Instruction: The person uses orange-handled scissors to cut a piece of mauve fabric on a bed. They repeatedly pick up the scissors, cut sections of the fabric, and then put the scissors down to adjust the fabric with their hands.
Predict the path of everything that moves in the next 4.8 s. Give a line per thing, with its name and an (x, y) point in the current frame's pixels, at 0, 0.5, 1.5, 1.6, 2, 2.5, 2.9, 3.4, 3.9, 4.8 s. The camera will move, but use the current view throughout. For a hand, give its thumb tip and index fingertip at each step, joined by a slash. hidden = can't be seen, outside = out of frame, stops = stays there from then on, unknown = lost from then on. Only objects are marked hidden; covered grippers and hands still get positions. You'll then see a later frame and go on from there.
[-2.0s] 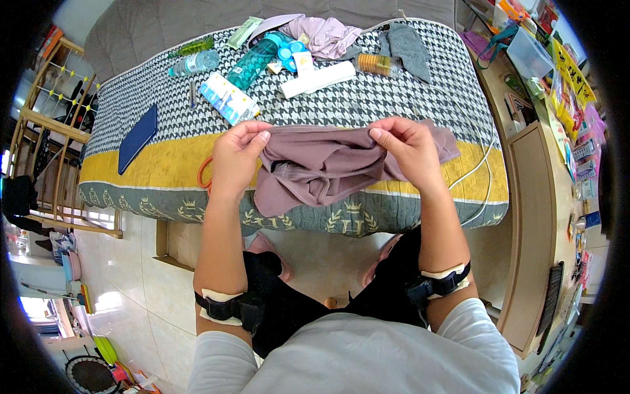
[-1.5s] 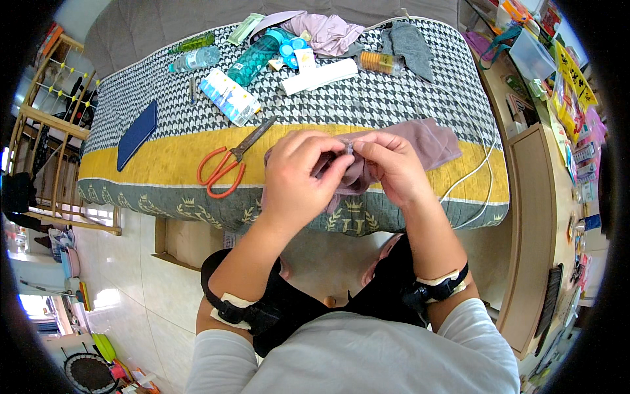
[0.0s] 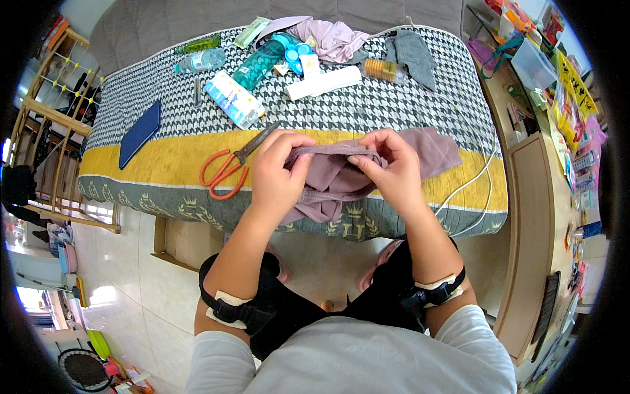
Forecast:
mauve fabric garment: (343, 172) (345, 171) (347, 172) (347, 172) (342, 175) (347, 174) (354, 177) (346, 187) (349, 187) (351, 185)
left hand: (305, 153)/(307, 143) (293, 165)/(292, 167) (297, 166)/(296, 165) (298, 166)/(297, 164) (303, 161)/(299, 153) (304, 162)/(300, 162) (337, 171)/(334, 158) (326, 152)/(331, 155) (328, 162)/(332, 158) (330, 162)/(330, 154)
right hand: (355, 158)/(363, 146) (375, 155)/(381, 158) (383, 142)/(381, 134) (383, 141)/(382, 133) (365, 151)/(365, 143) (365, 142)/(363, 145) (361, 137)/(355, 146) (341, 166)/(338, 161) (343, 163)/(340, 160) (347, 160)/(342, 162)

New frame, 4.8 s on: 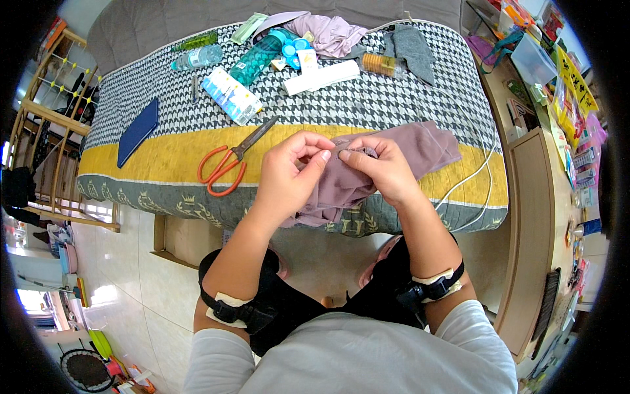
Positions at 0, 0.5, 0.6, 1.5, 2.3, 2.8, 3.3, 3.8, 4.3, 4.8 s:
mauve fabric garment: (348, 180) (351, 176) (351, 177) (350, 179) (353, 164) (355, 146) (360, 148) (379, 145) (397, 146) (388, 123)
left hand: (328, 157)/(327, 149) (325, 154)/(322, 151) (331, 158)/(327, 156) (332, 154)/(325, 146) (314, 166)/(325, 162) (276, 140)/(282, 129) (288, 139)/(287, 136) (311, 145)/(314, 122) (338, 168)/(329, 141) (329, 169)/(332, 165)
right hand: (345, 155)/(340, 157) (346, 148)/(339, 151) (343, 148)/(338, 151) (347, 149)/(343, 155) (371, 126)/(370, 127) (424, 105)/(420, 104) (406, 102)/(408, 99) (318, 159)/(323, 139) (341, 135)/(345, 134) (434, 99)/(437, 96)

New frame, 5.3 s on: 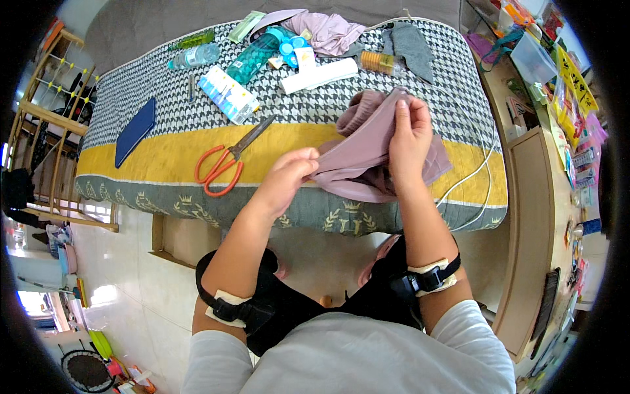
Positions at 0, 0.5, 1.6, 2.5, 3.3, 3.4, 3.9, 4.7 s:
mauve fabric garment: (372, 146) (364, 147) (385, 144) (386, 144) (367, 163) (367, 163) (353, 169) (346, 165)
left hand: (316, 165)/(316, 168) (313, 157)/(296, 178) (315, 161)/(318, 162) (312, 158)/(313, 161) (314, 203)/(309, 200) (323, 220)/(318, 214) (333, 148)/(324, 130) (317, 127)/(327, 126)
right hand: (401, 102)/(399, 100) (379, 120)/(384, 117) (326, 163)/(332, 158) (329, 163)/(334, 161) (370, 116)/(371, 119) (363, 115)/(364, 120) (354, 123)/(351, 122) (360, 139)/(357, 110)

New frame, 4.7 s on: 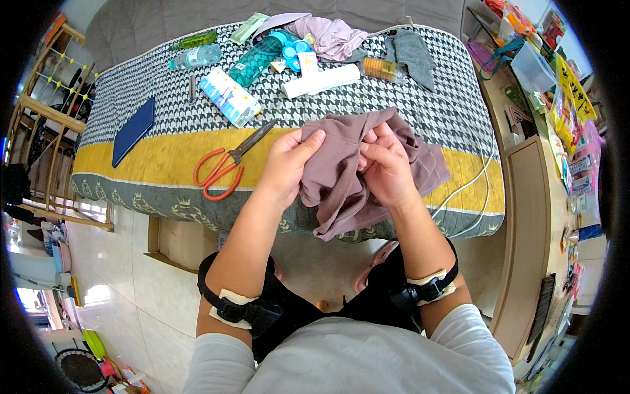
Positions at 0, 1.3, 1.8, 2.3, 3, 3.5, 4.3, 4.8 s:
mauve fabric garment: (349, 172) (352, 184) (348, 189) (352, 186) (356, 182) (353, 184) (378, 157) (381, 161)
left hand: (321, 134)/(331, 132) (322, 148)/(328, 139) (323, 146)/(327, 139) (336, 169)/(334, 149) (317, 148)/(323, 152) (324, 162)/(323, 152) (316, 175)/(319, 166) (226, 178)/(220, 160)
right hand: (364, 146)/(362, 118) (353, 152)/(356, 127) (340, 160)/(344, 128) (357, 151)/(361, 127) (351, 155)/(354, 143) (352, 154)/(360, 147) (340, 158)/(339, 156) (327, 168)/(330, 166)

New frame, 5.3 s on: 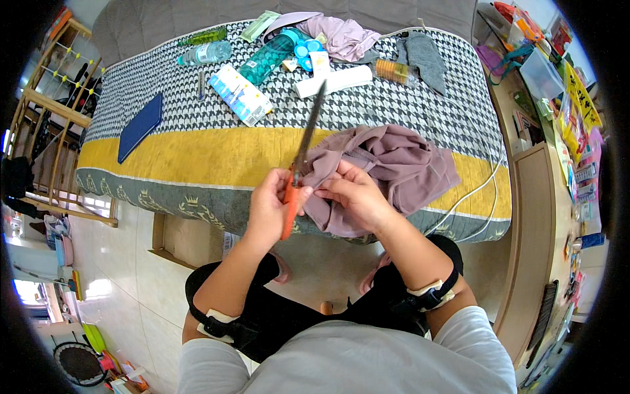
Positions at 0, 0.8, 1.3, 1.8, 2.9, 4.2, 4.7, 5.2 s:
mauve fabric garment: (386, 167) (402, 168) (405, 170) (407, 172) (413, 177) (383, 193) (372, 206) (367, 210)
orange-handled scissors: (297, 169) (318, 180) (305, 167) (317, 149) (316, 151) (311, 150) (316, 147) (300, 141)
left hand: (308, 189)/(296, 181) (332, 206)/(320, 191) (323, 186)/(299, 172) (336, 170)/(321, 162) (347, 185)/(321, 167) (332, 176)/(311, 158) (330, 177)/(318, 161) (324, 172)/(314, 163)
right hand: (326, 179)/(320, 171) (357, 153)/(346, 151) (358, 145)/(351, 144) (350, 163)/(350, 160) (351, 165)/(353, 158) (352, 177)/(352, 175) (342, 183)/(348, 177) (348, 186)/(337, 182)

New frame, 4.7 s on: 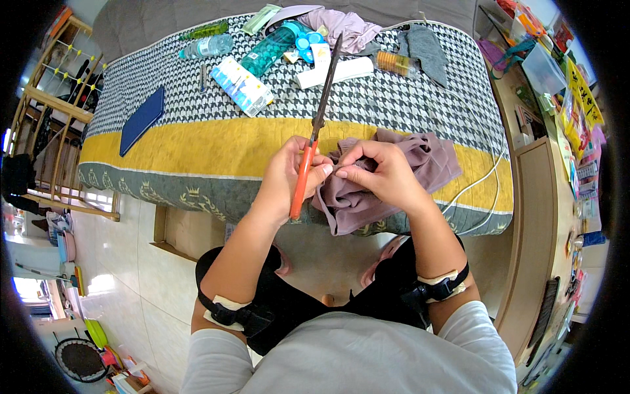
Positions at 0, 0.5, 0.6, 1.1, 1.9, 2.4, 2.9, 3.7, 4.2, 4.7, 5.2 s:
mauve fabric garment: (372, 195) (368, 199) (367, 199) (366, 200) (367, 198) (367, 199) (369, 191) (378, 179) stops
orange-handled scissors: (315, 134) (300, 129) (302, 129) (302, 130) (310, 141) (311, 139) (308, 150) (293, 212) (294, 210) (277, 184) (271, 183)
left hand: (330, 165)/(317, 150) (324, 160)/(314, 151) (325, 159)/(314, 151) (326, 162)/(313, 150) (327, 164)/(308, 150) (329, 164)/(309, 149) (322, 170)/(308, 161) (280, 233)/(287, 211) (282, 231)/(286, 210) (251, 194)/(259, 168) (241, 192)/(249, 163)
right hand: (342, 171)/(348, 166) (348, 174)/(337, 170) (350, 173)/(337, 168) (337, 181)/(331, 169) (345, 184)/(337, 166) (340, 173)/(339, 169) (349, 163)/(349, 164) (363, 146)/(360, 146) (364, 147)/(360, 147) stops

